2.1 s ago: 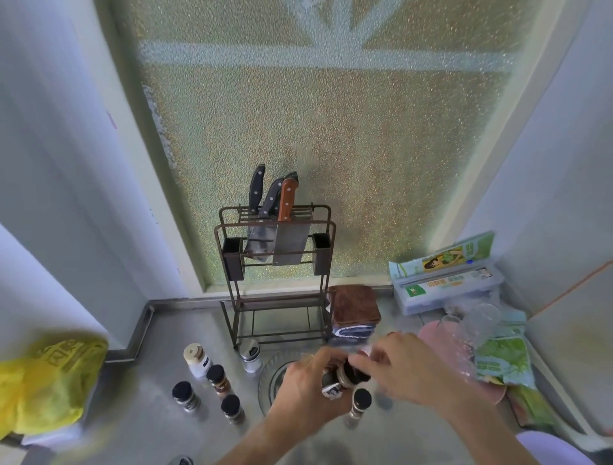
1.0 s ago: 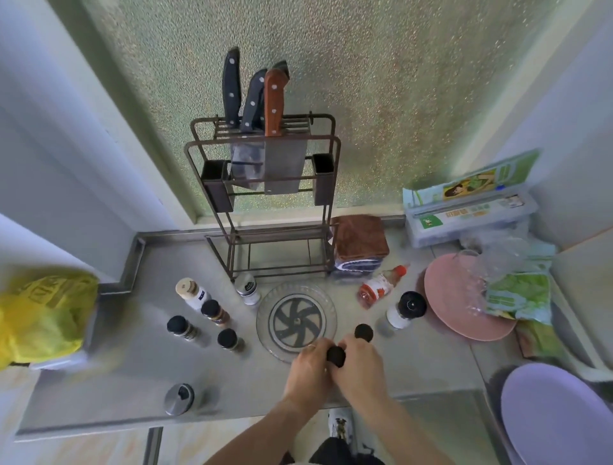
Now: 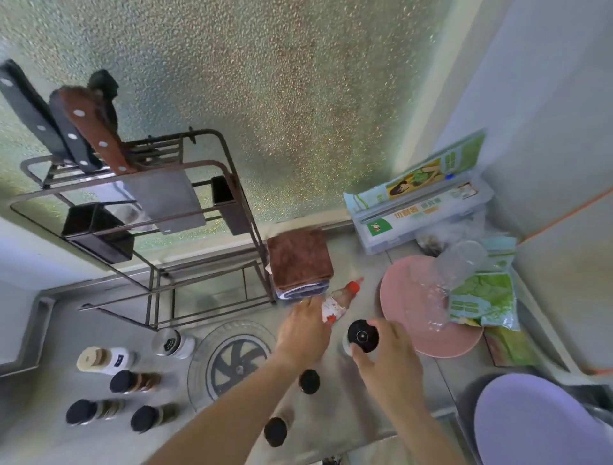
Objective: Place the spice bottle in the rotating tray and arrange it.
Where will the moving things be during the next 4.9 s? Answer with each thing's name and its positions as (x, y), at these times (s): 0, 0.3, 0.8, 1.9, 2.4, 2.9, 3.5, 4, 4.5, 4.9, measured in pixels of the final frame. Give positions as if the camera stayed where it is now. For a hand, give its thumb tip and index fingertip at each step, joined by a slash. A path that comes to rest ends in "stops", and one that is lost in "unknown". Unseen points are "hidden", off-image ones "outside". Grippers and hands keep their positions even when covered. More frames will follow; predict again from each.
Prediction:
red-capped sauce bottle: (338, 302) (345, 296) (272, 327) (212, 343) (216, 340) (221, 337) stops
black-topped grinder with white contents: (361, 337) (359, 336) (359, 337) (290, 333) (254, 331) (264, 336) stops
small shaker with perforated silver lid: (172, 343) (172, 343) (172, 343) (172, 343) (172, 343) (172, 343) (162, 356) (199, 369) (200, 358) (200, 354)
left hand: (327, 315)/(324, 296) (332, 314)/(330, 295) (280, 347)/(268, 318) (223, 379)/(228, 361) (239, 371)/(235, 344) (121, 397)/(134, 371) (118, 375)/(142, 353) (169, 383)/(181, 369) (84, 367)/(99, 331) (74, 369)/(86, 345)
right hand: (351, 347)/(367, 325) (344, 341)/(359, 314) (348, 348)/(359, 331) (271, 350)/(284, 324) (235, 352)/(246, 318) (161, 375)/(156, 346) (152, 370)/(153, 354) (179, 381)/(193, 354) (183, 378)/(199, 355) (157, 398)/(169, 376)

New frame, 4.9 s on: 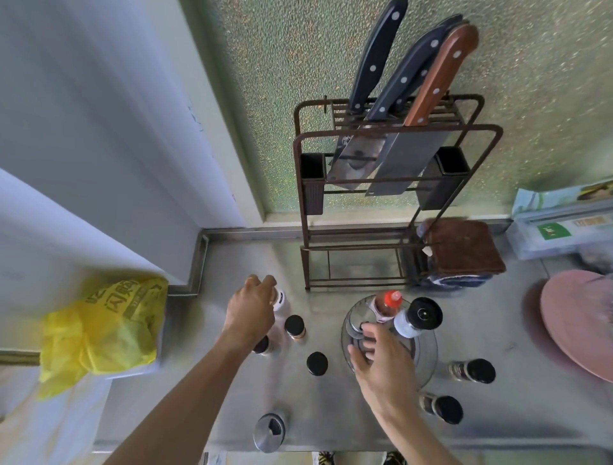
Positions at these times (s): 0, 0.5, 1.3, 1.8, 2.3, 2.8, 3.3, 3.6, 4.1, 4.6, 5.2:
black-lidded spice jar: (443, 407) (443, 407) (443, 407) (443, 407) (443, 407) (443, 407) (443, 407) (453, 408) (417, 380) stops
black-lidded spice jar: (475, 371) (475, 371) (475, 371) (475, 371) (475, 371) (475, 371) (475, 371) (475, 371) (475, 371) (471, 369) (426, 363)
white bottle with beige lid: (276, 298) (370, 351) (364, 353) stops
glass jar with silver pour lid: (271, 431) (271, 431) (271, 431) (271, 432) (362, 407) (391, 378) stops
left hand: (262, 303)/(270, 285) (372, 371)/(366, 328) (344, 379)/(353, 355) (260, 425)/(262, 416) (351, 413)/(351, 406) (395, 397)/(403, 382) (402, 424)/(401, 408) (459, 448)/(476, 430) (431, 416)/(436, 392) (482, 417)/(480, 386) (455, 421)/(463, 379)
right hand: (349, 348)/(360, 330) (354, 373)/(373, 343) (364, 373)/(376, 343) (283, 427)/(283, 411) (363, 400)/(362, 386) (393, 368)/(389, 366) (460, 381)/(458, 374) (458, 404)/(449, 398) (416, 374)/(409, 363) (490, 367)/(485, 354) (439, 362)/(430, 352)

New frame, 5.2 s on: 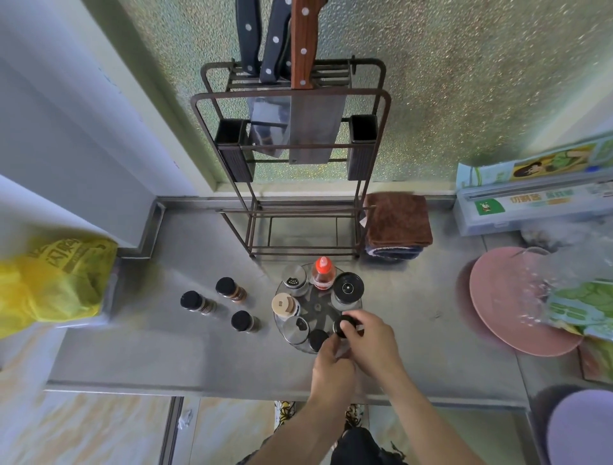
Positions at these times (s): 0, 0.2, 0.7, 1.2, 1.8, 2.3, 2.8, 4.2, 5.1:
black-lidded spice jar: (244, 321) (244, 321) (242, 321) (252, 315) (370, 299) (374, 292) (356, 296) (347, 290) (347, 290)
black-lidded jar of orange spice: (230, 290) (230, 290) (230, 290) (230, 290) (230, 290) (230, 290) (230, 290) (230, 290) (327, 295)
black-lidded spice jar: (197, 303) (197, 303) (197, 303) (197, 303) (197, 303) (197, 303) (197, 303) (203, 292) (310, 296)
left hand: (344, 372)/(358, 336) (343, 376)/(356, 345) (227, 333)/(230, 320) (221, 316)/(238, 305) (337, 297)/(362, 295) (332, 313)/(350, 300) (339, 317)/(343, 308) (201, 293)/(195, 279) (309, 302)/(313, 274)
right hand: (344, 322)/(342, 314) (338, 325)/(338, 316) (246, 320)/(249, 309) (238, 313)/(238, 301) (376, 300)/(367, 290) (379, 292)/(372, 283) (356, 295)/(350, 292) (219, 293)/(222, 281) (319, 299)/(328, 283)

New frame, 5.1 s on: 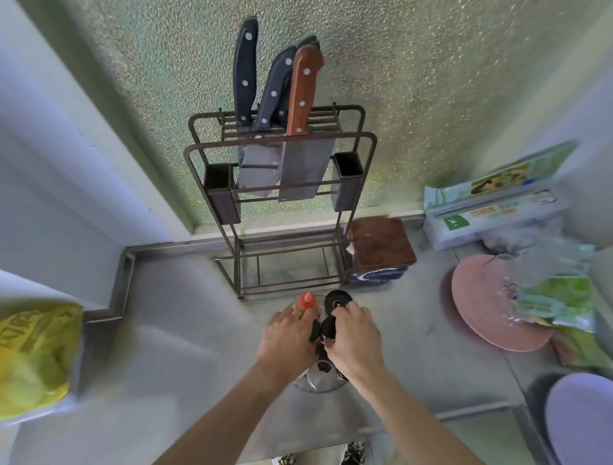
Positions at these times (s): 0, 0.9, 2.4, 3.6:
black-lidded spice jar: hidden hidden (320, 367) (181, 295)
black-lidded spice jar: hidden hidden (318, 341) (197, 278)
black-lidded spice jar: (350, 319) (350, 319) (314, 320) (190, 260)
black-lidded jar of orange spice: (329, 327) (333, 336) (296, 349) (178, 284)
black-lidded spice jar: (314, 331) (313, 339) (272, 355) (154, 286)
red-capped sauce bottle: (306, 304) (306, 304) (256, 326) (143, 261)
black-topped grinder with white contents: (337, 302) (337, 302) (289, 312) (173, 252)
small shaker with perforated silver lid: hidden hidden (245, 363) (127, 287)
white bottle with beige lid: (297, 362) (297, 362) (266, 392) (131, 310)
glass jar with silver pour lid: (323, 372) (323, 372) (300, 387) (166, 310)
clear round rotating tray: (320, 349) (320, 349) (286, 362) (159, 291)
left hand: (318, 339)/(316, 308) (321, 353)/(313, 320) (243, 383)/(240, 357) (134, 304)/(122, 298)
right hand: (326, 334)/(332, 316) (326, 353)/(338, 343) (325, 355)/(312, 341) (195, 284)/(196, 281)

